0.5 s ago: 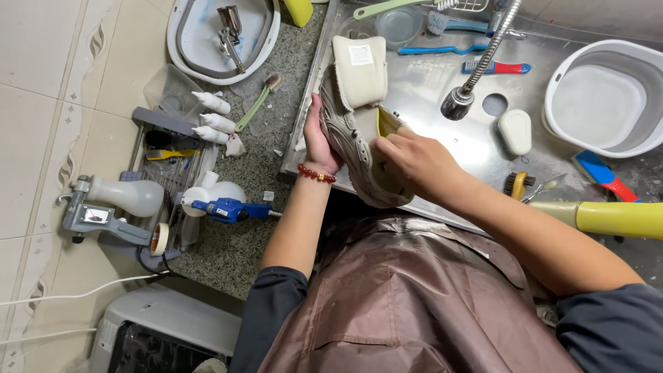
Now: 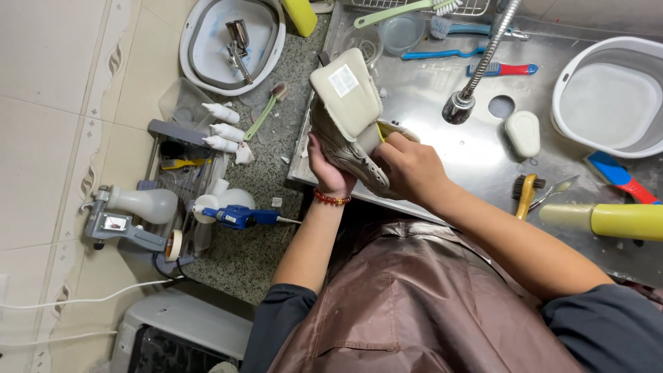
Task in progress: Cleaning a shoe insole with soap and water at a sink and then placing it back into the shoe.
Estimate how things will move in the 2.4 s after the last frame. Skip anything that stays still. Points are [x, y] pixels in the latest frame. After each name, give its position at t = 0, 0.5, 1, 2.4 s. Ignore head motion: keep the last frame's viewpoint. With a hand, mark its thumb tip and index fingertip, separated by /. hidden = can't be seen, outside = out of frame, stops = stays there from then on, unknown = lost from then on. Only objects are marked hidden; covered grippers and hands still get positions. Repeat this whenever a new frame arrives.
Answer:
beige sneaker: [354, 126] [371, 137] [368, 137] [361, 141]
yellow insole: [384, 132] [402, 143] hidden hidden
left hand: [306, 136]/[332, 111] [321, 137]/[352, 117] [318, 127]/[354, 110] [308, 124]/[340, 112]
right hand: [381, 165]/[379, 156] [381, 183]/[384, 174] [394, 190]/[386, 181] [389, 198]/[381, 192]

